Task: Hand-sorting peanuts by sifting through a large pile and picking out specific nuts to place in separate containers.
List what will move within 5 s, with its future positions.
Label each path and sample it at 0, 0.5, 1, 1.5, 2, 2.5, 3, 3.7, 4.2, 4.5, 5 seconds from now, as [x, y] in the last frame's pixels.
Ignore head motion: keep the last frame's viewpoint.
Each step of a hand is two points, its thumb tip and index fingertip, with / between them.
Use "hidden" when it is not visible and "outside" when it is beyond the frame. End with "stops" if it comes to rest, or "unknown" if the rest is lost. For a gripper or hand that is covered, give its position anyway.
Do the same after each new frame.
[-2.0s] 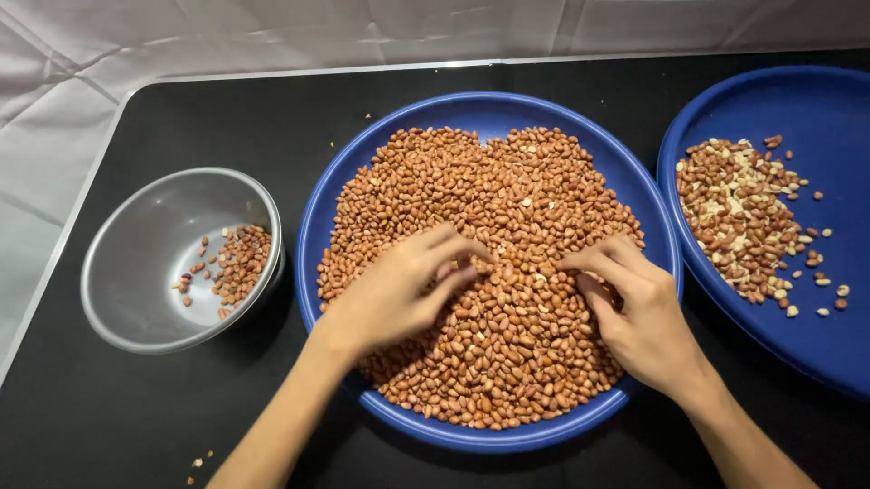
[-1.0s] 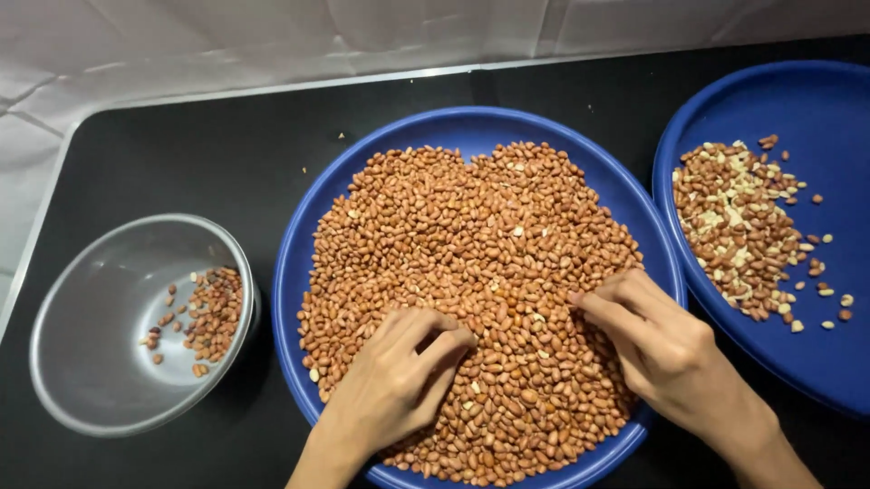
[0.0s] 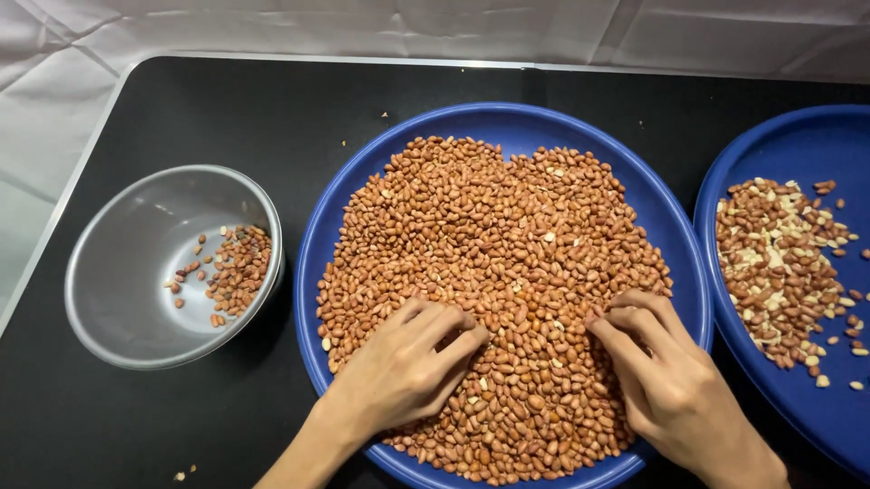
left hand: [472, 355]/[482, 338] [463, 364]/[481, 338] [458, 355]/[479, 335] [513, 425]/[525, 401] [527, 430]/[555, 400] [511, 420]/[544, 406] [552, 429]/[524, 421] [538, 401]/[547, 375] [475, 339]/[486, 308] [547, 450]/[565, 380] [533, 418]/[547, 390]
right hand: [612, 351]/[590, 321] [610, 342]/[593, 324] [575, 367]/[558, 357] [574, 367]/[590, 357] [594, 349]/[591, 345] [601, 366]/[590, 364] [583, 436]/[559, 424] [732, 292]/[730, 274] [618, 371]/[609, 324] [581, 421]/[567, 328] [585, 353]/[546, 321]

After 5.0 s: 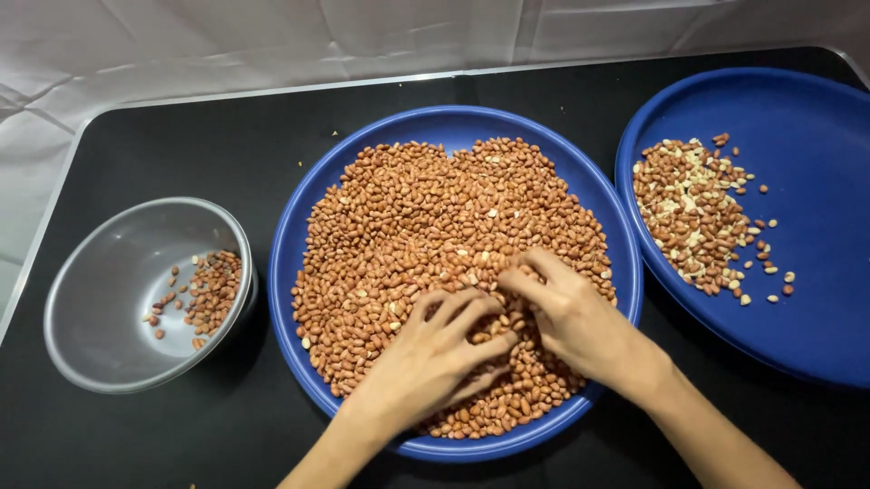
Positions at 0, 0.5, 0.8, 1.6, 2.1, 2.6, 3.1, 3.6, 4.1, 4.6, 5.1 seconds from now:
left hand: [501, 368]/[508, 341] [435, 298]/[432, 269] [448, 316]/[456, 282] [467, 360]/[468, 340] [487, 352]/[514, 333] [486, 357]/[509, 340] [490, 390]/[515, 366] [504, 386]/[519, 361] [498, 394]/[518, 366] [483, 384]/[504, 368] [513, 389]/[504, 378]
right hand: [539, 306]/[499, 282] [549, 278]/[514, 268] [532, 329]/[525, 327] [549, 314]/[550, 319] [550, 309]/[551, 310] [550, 343]/[548, 354] [549, 377]/[537, 370] [536, 361]/[543, 369] [553, 329]/[542, 334] [554, 331]/[525, 317] [535, 394]/[522, 397]

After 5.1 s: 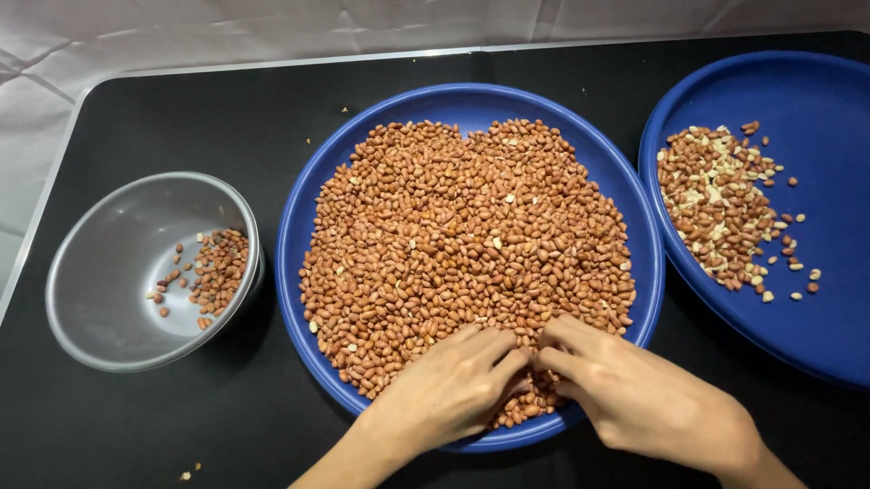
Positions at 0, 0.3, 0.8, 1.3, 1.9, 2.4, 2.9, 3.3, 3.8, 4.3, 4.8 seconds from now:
small handful of peanuts: hidden hidden hidden hidden hidden hidden [523, 362] [525, 370] [554, 310] hidden hidden
left hand: [527, 381]/[518, 370] [526, 384]/[525, 365] [505, 385]/[512, 365] [427, 320]/[425, 316] [397, 327]/[421, 310] [416, 338]/[426, 334] [483, 355]/[514, 348] [470, 361]/[530, 342] [437, 314]/[464, 300] [543, 414]/[576, 380] [550, 380]/[565, 362]
right hand: [549, 386]/[535, 389] [567, 389]/[541, 394] [539, 388]/[535, 394] [549, 342]/[519, 341] [526, 333]/[512, 324] [535, 330]/[516, 337] [521, 340]/[503, 338] [528, 375]/[480, 335] [536, 323]/[526, 302] [686, 205]/[679, 184] [578, 251]/[561, 223]

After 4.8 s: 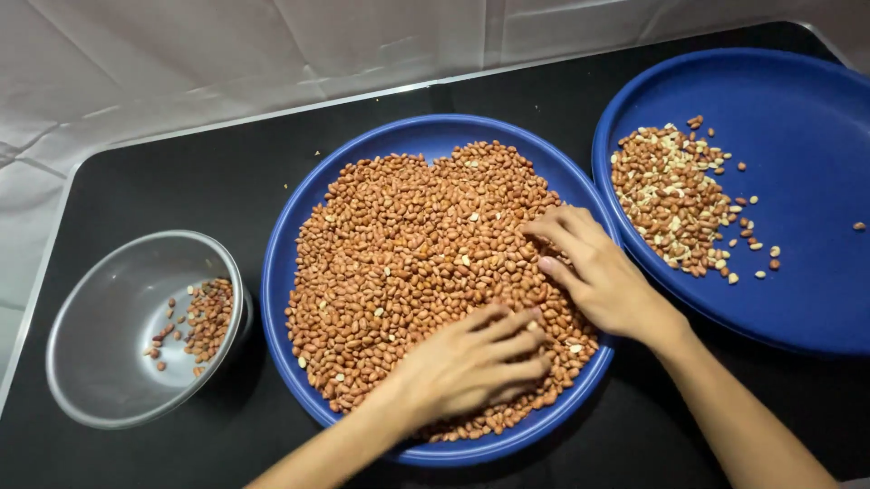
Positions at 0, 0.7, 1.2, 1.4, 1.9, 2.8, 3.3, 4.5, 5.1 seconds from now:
left hand: [530, 385]/[543, 365] [435, 217]/[436, 201] [404, 295]/[427, 265] [403, 332]/[433, 298] [424, 326]/[454, 306] [437, 347]/[467, 321] [405, 323]/[434, 295] [437, 334]/[446, 309] [433, 358]/[459, 336]
right hand: [538, 259]/[522, 235] [541, 261]/[518, 255] [544, 262]/[529, 268] [545, 264]/[529, 271] [543, 270]/[528, 271] [563, 279]/[530, 265] [532, 265]/[499, 265] [507, 301]/[484, 308] [518, 313]/[490, 307]

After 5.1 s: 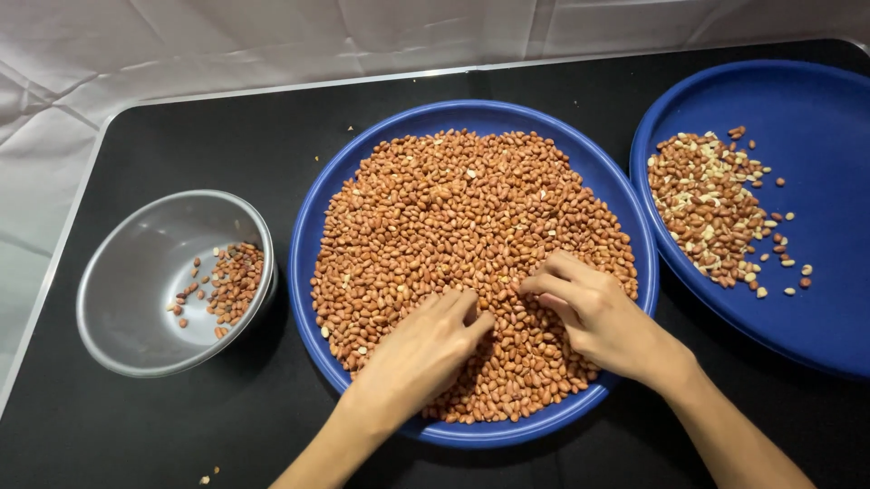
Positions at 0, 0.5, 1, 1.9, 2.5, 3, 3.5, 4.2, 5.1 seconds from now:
left hand: [455, 341]/[483, 321] [468, 326]/[498, 322] [500, 338]/[511, 332] [534, 356]/[522, 304] [553, 385]/[620, 360] [572, 323]/[614, 296] [505, 233]/[509, 209] [460, 277]/[498, 245] [487, 312]/[544, 302]
right hand: [545, 304]/[519, 295] [525, 317]/[508, 297] [514, 342]/[502, 327] [543, 335]/[538, 345] [665, 212]/[668, 188] [598, 240]/[587, 228] [593, 248]/[575, 246] [592, 249]/[579, 252] [591, 252]/[575, 254]

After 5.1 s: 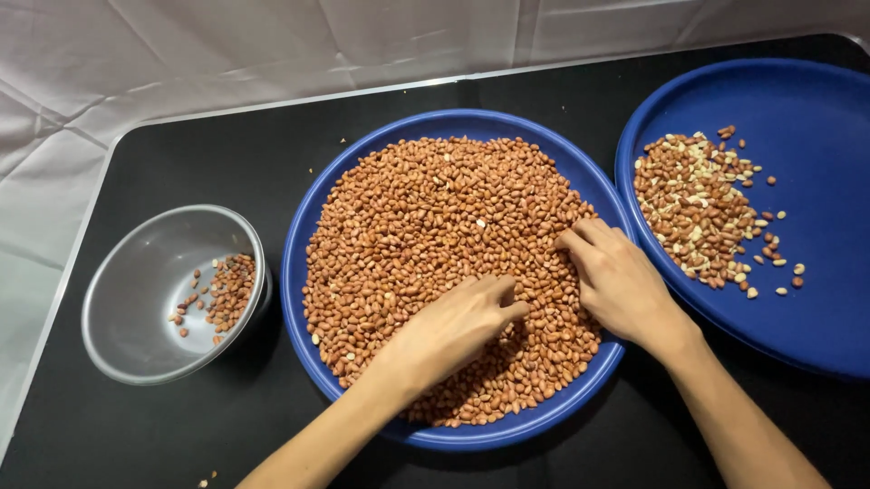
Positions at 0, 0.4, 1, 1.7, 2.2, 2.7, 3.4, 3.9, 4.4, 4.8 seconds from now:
left hand: [471, 317]/[526, 306] [493, 340]/[543, 319] [473, 325]/[513, 309] [498, 339]/[514, 337] [482, 317]/[501, 291] [399, 296]/[402, 283] [398, 305]/[405, 278] [477, 356]/[485, 326] [420, 329]/[445, 300] [434, 342]/[453, 316]
right hand: [574, 256]/[559, 258] [574, 256]/[561, 257] [557, 316]/[543, 309] [512, 347]/[486, 325] [538, 319]/[507, 302] [513, 320]/[504, 312] [519, 331]/[519, 322] [508, 335]/[488, 331] [521, 320]/[507, 318] [501, 335]/[479, 340]

